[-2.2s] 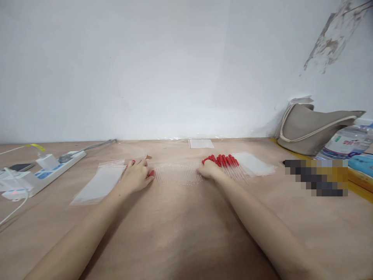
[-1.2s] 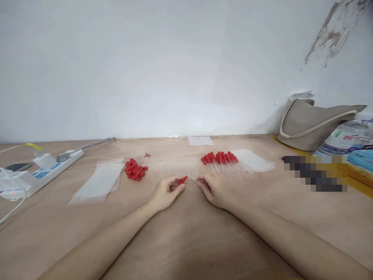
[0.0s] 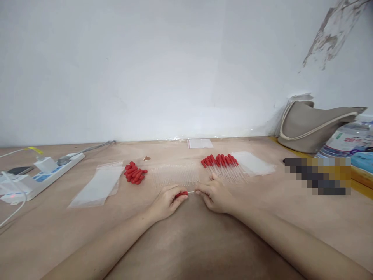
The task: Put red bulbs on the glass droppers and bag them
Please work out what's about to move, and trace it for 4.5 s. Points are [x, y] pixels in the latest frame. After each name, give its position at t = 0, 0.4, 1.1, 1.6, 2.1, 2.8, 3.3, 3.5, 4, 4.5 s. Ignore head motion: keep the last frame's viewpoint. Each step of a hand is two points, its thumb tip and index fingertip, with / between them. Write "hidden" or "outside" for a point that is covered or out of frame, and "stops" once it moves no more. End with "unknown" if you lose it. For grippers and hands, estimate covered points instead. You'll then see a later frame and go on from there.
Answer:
red rubber bulb: [182, 194] [184, 193] [222, 160] hidden hidden hidden hidden hidden hidden hidden
red rubber bulb: hidden hidden hidden hidden hidden [134, 168] [127, 156] [158, 171] [181, 188] [183, 190]
clear glass dropper tube: hidden hidden hidden hidden [198, 165] [204, 176] [208, 172] [209, 172] [194, 185] [193, 190]
left hand: [186, 196]/[189, 197] [186, 195]/[190, 193] [177, 192]/[172, 194] [177, 191]/[168, 196] [139, 163]/[136, 165] [142, 167]/[140, 168] [138, 153]/[137, 158] [165, 170]/[164, 170] [186, 192]/[187, 193] [185, 192]/[188, 193]
right hand: [200, 192]/[196, 195] [195, 191]/[196, 200] [217, 162]/[222, 168] [194, 172]/[198, 172] [196, 165]/[202, 172] [203, 179]/[209, 183] [206, 175]/[211, 180] [209, 173]/[210, 174] [200, 186]/[195, 187] [198, 191]/[195, 193]

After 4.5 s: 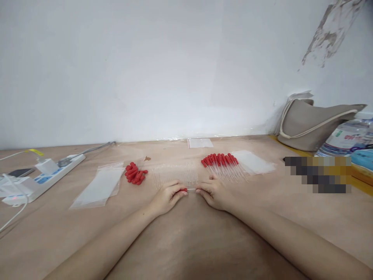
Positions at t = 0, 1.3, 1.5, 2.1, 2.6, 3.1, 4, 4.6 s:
red rubber bulb: [184, 190] [210, 153] hidden hidden hidden hidden hidden hidden
clear glass dropper tube: [194, 189] [216, 161] hidden hidden hidden hidden hidden hidden
red rubber bulb: hidden hidden hidden hidden hidden [131, 171] [182, 193] [182, 185]
clear glass dropper tube: hidden hidden hidden hidden hidden [194, 174] [199, 179] [194, 186]
left hand: [186, 191]/[189, 192] [182, 192]/[183, 187] [181, 191]/[183, 191] [182, 191]/[183, 192] [141, 179]/[138, 171] [137, 174]/[134, 176] [185, 197]/[187, 194] [185, 187]/[186, 186]
right hand: [199, 191]/[195, 192] [215, 160]/[217, 166] [213, 163]/[215, 168] [206, 168]/[208, 170] [193, 172]/[199, 173] [195, 171]/[198, 173] [206, 182]/[201, 182] [201, 187]/[198, 188]

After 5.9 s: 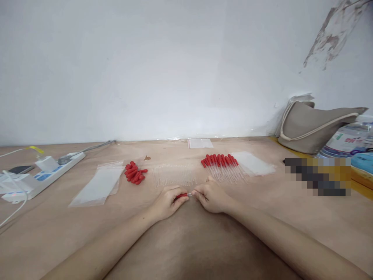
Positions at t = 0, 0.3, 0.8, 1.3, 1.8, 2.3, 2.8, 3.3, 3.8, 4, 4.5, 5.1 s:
red rubber bulb: [182, 194] [182, 194] [196, 162] [199, 162] stops
clear glass dropper tube: [192, 194] [192, 193] [205, 169] hidden hidden hidden [203, 172] stops
red rubber bulb: hidden hidden hidden hidden hidden [123, 162] [128, 166] [148, 159] [183, 186] [183, 186] [183, 188] [183, 197]
clear glass dropper tube: hidden hidden hidden hidden hidden [193, 174] [208, 174] [211, 171] [197, 184] [195, 186] [195, 189] [194, 194]
left hand: [188, 196]/[188, 199] [188, 196]/[190, 197] [176, 192]/[177, 189] [176, 193]/[176, 194] [177, 192]/[173, 194] [136, 163]/[129, 164] [137, 170]/[133, 170] [152, 162]/[152, 161] [187, 189]/[186, 187] [187, 189]/[187, 186] [187, 191]/[189, 190] [190, 198]/[191, 198]
right hand: [194, 192]/[200, 201] [192, 190]/[195, 202] [203, 168]/[206, 176] [202, 166]/[205, 168] [193, 169]/[197, 171] [193, 168]/[197, 171] [209, 175]/[212, 180] [211, 174]/[211, 177] [202, 188]/[200, 188] [199, 190]/[199, 191] [201, 190]/[195, 190] [197, 194]/[197, 199]

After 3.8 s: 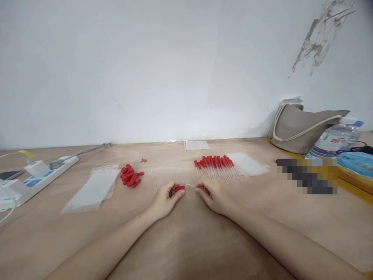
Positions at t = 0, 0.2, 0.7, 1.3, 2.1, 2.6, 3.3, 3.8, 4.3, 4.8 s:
red rubber bulb: [180, 188] [179, 188] [179, 190] [179, 199] [195, 168] [199, 162] stops
clear glass dropper tube: [193, 186] [191, 188] [191, 191] [191, 196] [205, 175] [202, 172] hidden hidden hidden hidden
red rubber bulb: hidden hidden hidden hidden hidden hidden hidden [122, 162] [146, 171] [176, 181]
clear glass dropper tube: hidden hidden hidden hidden hidden hidden hidden [188, 175] [202, 164] [192, 181]
left hand: [183, 191]/[182, 189] [184, 191]/[183, 188] [183, 193]/[185, 192] [186, 200]/[187, 200] [179, 193]/[178, 180] [180, 196]/[180, 188] [129, 160]/[127, 159] [134, 164]/[127, 167] unknown
right hand: [198, 189]/[196, 190] [195, 192]/[195, 193] [197, 192]/[191, 192] [193, 195]/[193, 201] [205, 177]/[204, 184] [203, 166]/[205, 169] [188, 172]/[192, 173] [189, 171]/[191, 171] [202, 167]/[203, 170] [198, 186]/[194, 184]

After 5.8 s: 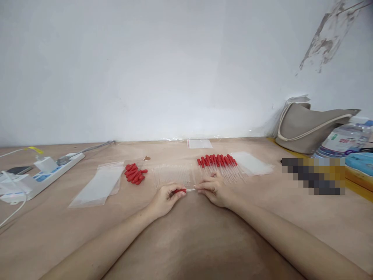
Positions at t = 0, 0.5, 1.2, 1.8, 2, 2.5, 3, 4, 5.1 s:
red rubber bulb: [181, 191] [180, 195] [180, 195] [177, 190] [176, 190] [201, 154] [202, 158] stops
clear glass dropper tube: [192, 190] [193, 193] [192, 194] [188, 190] [187, 189] [208, 164] [202, 171] stops
left hand: [184, 192]/[187, 192] [185, 196]/[188, 197] [185, 196]/[188, 193] [184, 193]/[185, 190] [184, 192]/[185, 190] [177, 191]/[175, 178] [177, 192]/[177, 183] [178, 193]/[179, 187] [178, 193]/[179, 188]
right hand: [200, 190]/[194, 190] [198, 192]/[197, 197] [191, 190]/[195, 203] [192, 189]/[194, 195] [191, 188]/[194, 197] [207, 165]/[209, 172] [204, 167]/[207, 172] stops

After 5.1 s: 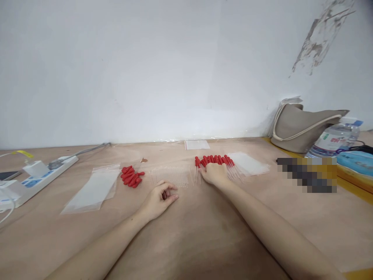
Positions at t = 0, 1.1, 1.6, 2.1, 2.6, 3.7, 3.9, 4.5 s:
red rubber bulb: [196, 163] [188, 164] stops
clear glass dropper tube: [196, 174] [188, 177] stops
red rubber bulb: [198, 161] [191, 163] stops
clear glass dropper tube: [199, 173] [191, 176] stops
red rubber bulb: hidden hidden hidden [137, 167] [141, 165] [177, 191] [179, 195] [178, 204]
clear glass dropper tube: hidden hidden hidden [187, 177] [208, 169] [189, 192] [190, 195] [189, 201]
left hand: [177, 195]/[177, 190] [177, 196]/[178, 191] [177, 195]/[178, 190] [143, 169]/[142, 168] [147, 167]/[143, 167] [181, 193]/[183, 190] [182, 197]/[185, 198] [184, 205]/[185, 206]
right hand: [200, 167]/[207, 172] [203, 172]/[207, 176] [187, 173]/[190, 173] [187, 175]/[189, 173] [208, 172]/[210, 177] [196, 195]/[193, 195] [197, 195]/[194, 198] [194, 200]/[196, 206]

